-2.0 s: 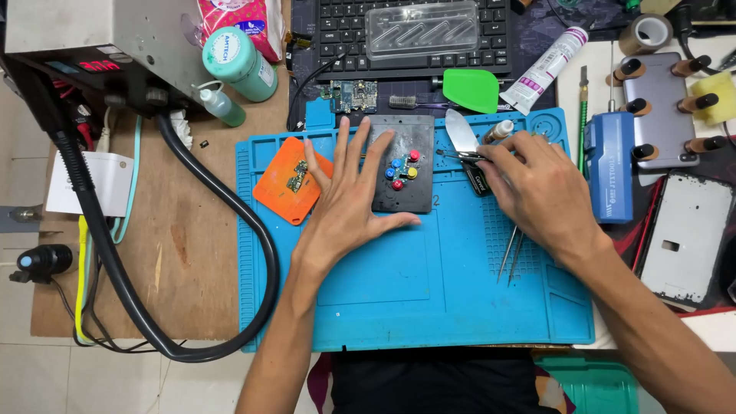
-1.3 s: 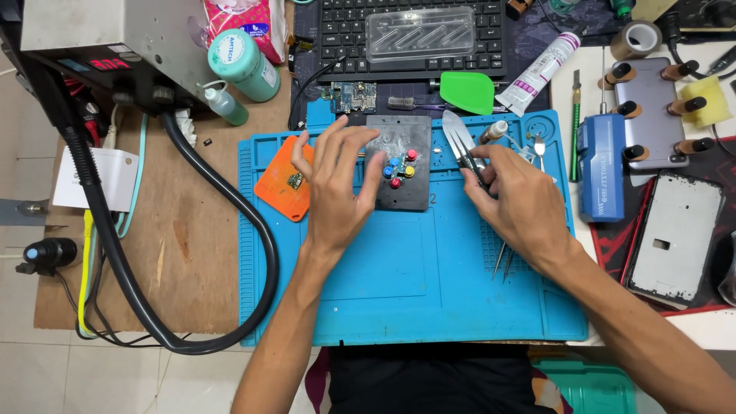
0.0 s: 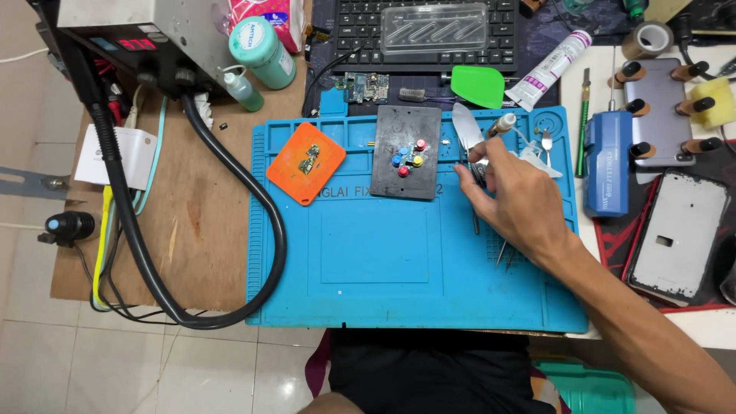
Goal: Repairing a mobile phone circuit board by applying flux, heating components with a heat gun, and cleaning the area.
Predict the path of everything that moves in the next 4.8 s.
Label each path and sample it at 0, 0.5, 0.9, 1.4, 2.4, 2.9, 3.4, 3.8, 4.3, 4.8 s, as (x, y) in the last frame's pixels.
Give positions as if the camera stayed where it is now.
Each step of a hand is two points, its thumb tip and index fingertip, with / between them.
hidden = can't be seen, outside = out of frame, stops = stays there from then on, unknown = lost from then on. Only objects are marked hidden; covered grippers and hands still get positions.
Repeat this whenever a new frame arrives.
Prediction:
purple toothbrush: (449, 100) (449, 100) (449, 100) (449, 100) (422, 100) (348, 78) (379, 138) (373, 145) (432, 155) (452, 148)
small dropper bottle with green liquid: (244, 92) (244, 92) (244, 92) (244, 92) (244, 92) (244, 92) (238, 92) (242, 93) (306, 99) (371, 132)
right hand: (466, 169)/(477, 160) (564, 134)/(578, 137) (616, 107)/(616, 107) (577, 94)/(575, 92) (436, 106)/(441, 101) (348, 89)/(355, 73) (379, 140)/(379, 136) (374, 148)/(373, 142) (433, 166)/(427, 152) (455, 157)/(447, 141)

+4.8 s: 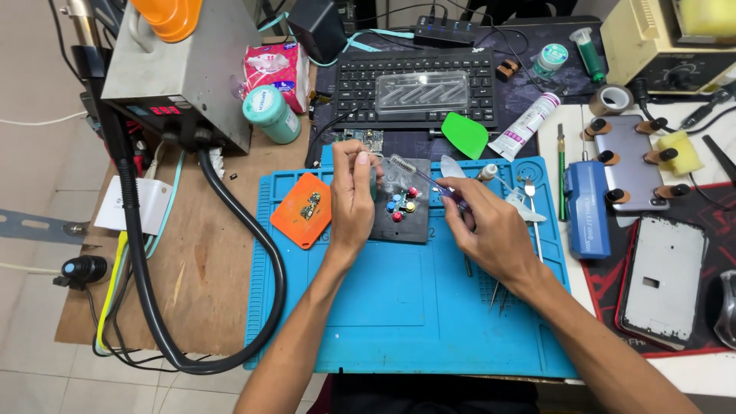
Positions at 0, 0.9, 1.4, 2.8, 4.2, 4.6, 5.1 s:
purple toothbrush: (444, 190) (448, 184) (450, 181) (426, 203) stops
small dropper bottle with green liquid: (370, 176) (368, 175) (361, 154) (347, 151) stops
left hand: (361, 155)/(370, 155) (379, 170)/(366, 138) (374, 156)/(336, 123) (356, 147)/(354, 136) (354, 147)/(352, 141) stops
right hand: (447, 198)/(439, 184) (451, 193)/(443, 178) (456, 191)/(445, 176) (432, 217)/(420, 205) stops

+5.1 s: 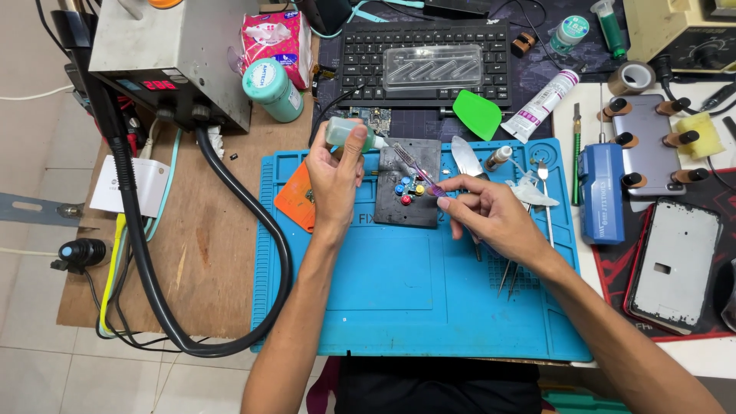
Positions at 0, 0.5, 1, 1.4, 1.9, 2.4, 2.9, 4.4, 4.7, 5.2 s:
purple toothbrush: (437, 191) (439, 192) (443, 182) (459, 179) (456, 186) (451, 189) (443, 209) stops
small dropper bottle with green liquid: (352, 135) (356, 137) (383, 132) (393, 114) (411, 117) stops
left hand: (362, 130)/(361, 124) (365, 128)/(362, 121) (394, 141)/(369, 130) (402, 121)/(386, 102) (413, 127)/(403, 103) (387, 229)/(391, 137) (395, 232)/(392, 139) stops
right hand: (442, 204)/(429, 192) (443, 204)/(430, 192) (450, 197)/(439, 187) (463, 189)/(455, 184) (463, 198)/(455, 191) (458, 203)/(453, 191) (450, 230)/(435, 217) (451, 231)/(434, 218) (454, 227)/(438, 212) (454, 229)/(437, 213)

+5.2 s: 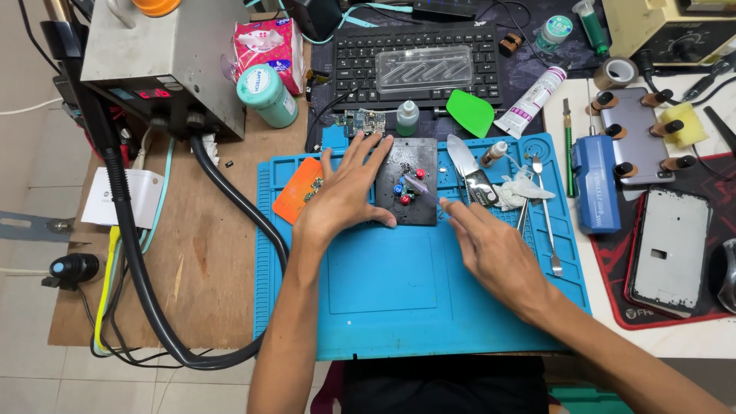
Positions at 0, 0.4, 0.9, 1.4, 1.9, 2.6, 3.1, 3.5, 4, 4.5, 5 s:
purple toothbrush: (444, 205) (445, 217) (436, 213) (431, 210) (439, 194) (440, 215) (434, 218) (442, 213) (445, 206) (462, 185) (434, 154)
left hand: (394, 232)/(390, 140) (394, 233)/(390, 141) (396, 232)/(390, 141) (395, 232)/(390, 142) (395, 232)/(389, 141) (395, 232)/(389, 140) (396, 231)/(390, 141) (396, 232)/(390, 142) (395, 231)/(390, 140) (394, 232)/(389, 142) (405, 187)/(390, 146)
right hand: (456, 225)/(439, 210) (456, 236)/(439, 223) (451, 231)/(434, 221) (447, 226)/(428, 218) (454, 214)/(433, 203) (455, 229)/(436, 218) (448, 235)/(429, 223) (459, 227)/(441, 222) (462, 221)/(445, 216) (466, 201)/(458, 185) (427, 173)/(428, 168)

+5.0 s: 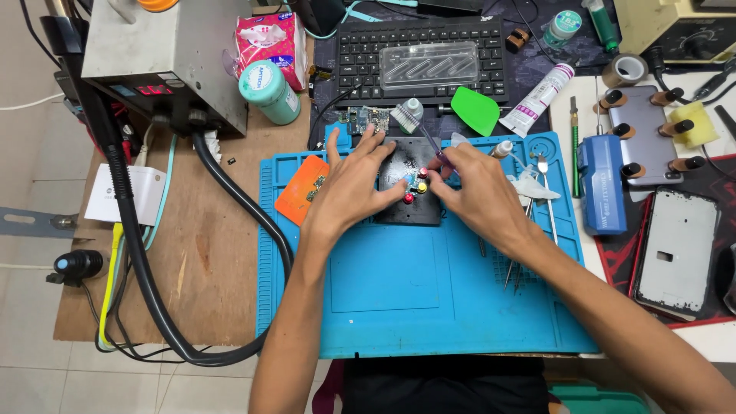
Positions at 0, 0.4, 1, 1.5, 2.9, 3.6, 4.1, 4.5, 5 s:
purple toothbrush: (439, 153) (436, 155) (435, 161) (438, 158) (438, 141) (463, 163) (449, 167) (442, 187) (439, 186)
small teal circuit board: (413, 183) (413, 183) (413, 183) (413, 183) (413, 169) (412, 166) (412, 164) (404, 152) (402, 146)
left hand: (409, 187)/(395, 145) (413, 181)/(397, 145) (413, 179)/(397, 144) (408, 177)/(397, 144) (402, 160)/(406, 143) (411, 165)/(416, 155) (407, 169)/(412, 154) (402, 160)/(407, 145) (391, 161)/(406, 138)
right hand: (432, 172)/(432, 168) (428, 174)/(431, 169) (421, 185)/(425, 176) (430, 181)/(427, 174) (423, 150)/(426, 156) (464, 168)/(450, 158) (453, 180)/(442, 172) (448, 191)/(438, 183) (447, 190)/(437, 180)

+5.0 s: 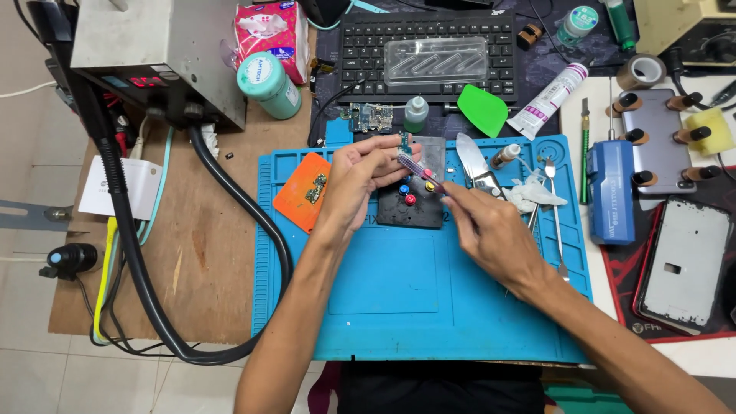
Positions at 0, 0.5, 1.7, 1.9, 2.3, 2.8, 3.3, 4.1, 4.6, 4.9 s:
purple toothbrush: (443, 190) (446, 181) (463, 204) (465, 215) (455, 228) stops
small teal circuit board: (406, 146) (412, 151) (422, 152) (440, 160) (478, 178) (480, 181) (481, 180) (465, 177) hidden hidden
crumpled white tissue: (535, 193) (535, 193) (535, 193) (535, 193) (535, 196) (536, 189) (497, 189) (475, 178) (482, 172) (483, 169)
left hand: (394, 162)/(410, 138) (405, 157)/(417, 144) (415, 149)/(427, 141) (439, 159)/(445, 147) (475, 181)/(479, 169) (480, 186)/(481, 175) (471, 183)/(479, 171) (473, 187)/(467, 134) (451, 170)/(467, 151) (471, 206)/(473, 160)
right hand: (451, 193)/(440, 182) (453, 188)/(446, 178) (454, 206)/(461, 186) (454, 207)/(460, 188) (538, 190)/(536, 189) (537, 193)/(541, 189) (494, 175)/(479, 166) (474, 183)/(470, 171) (484, 174)/(487, 163) (486, 171)/(488, 160)

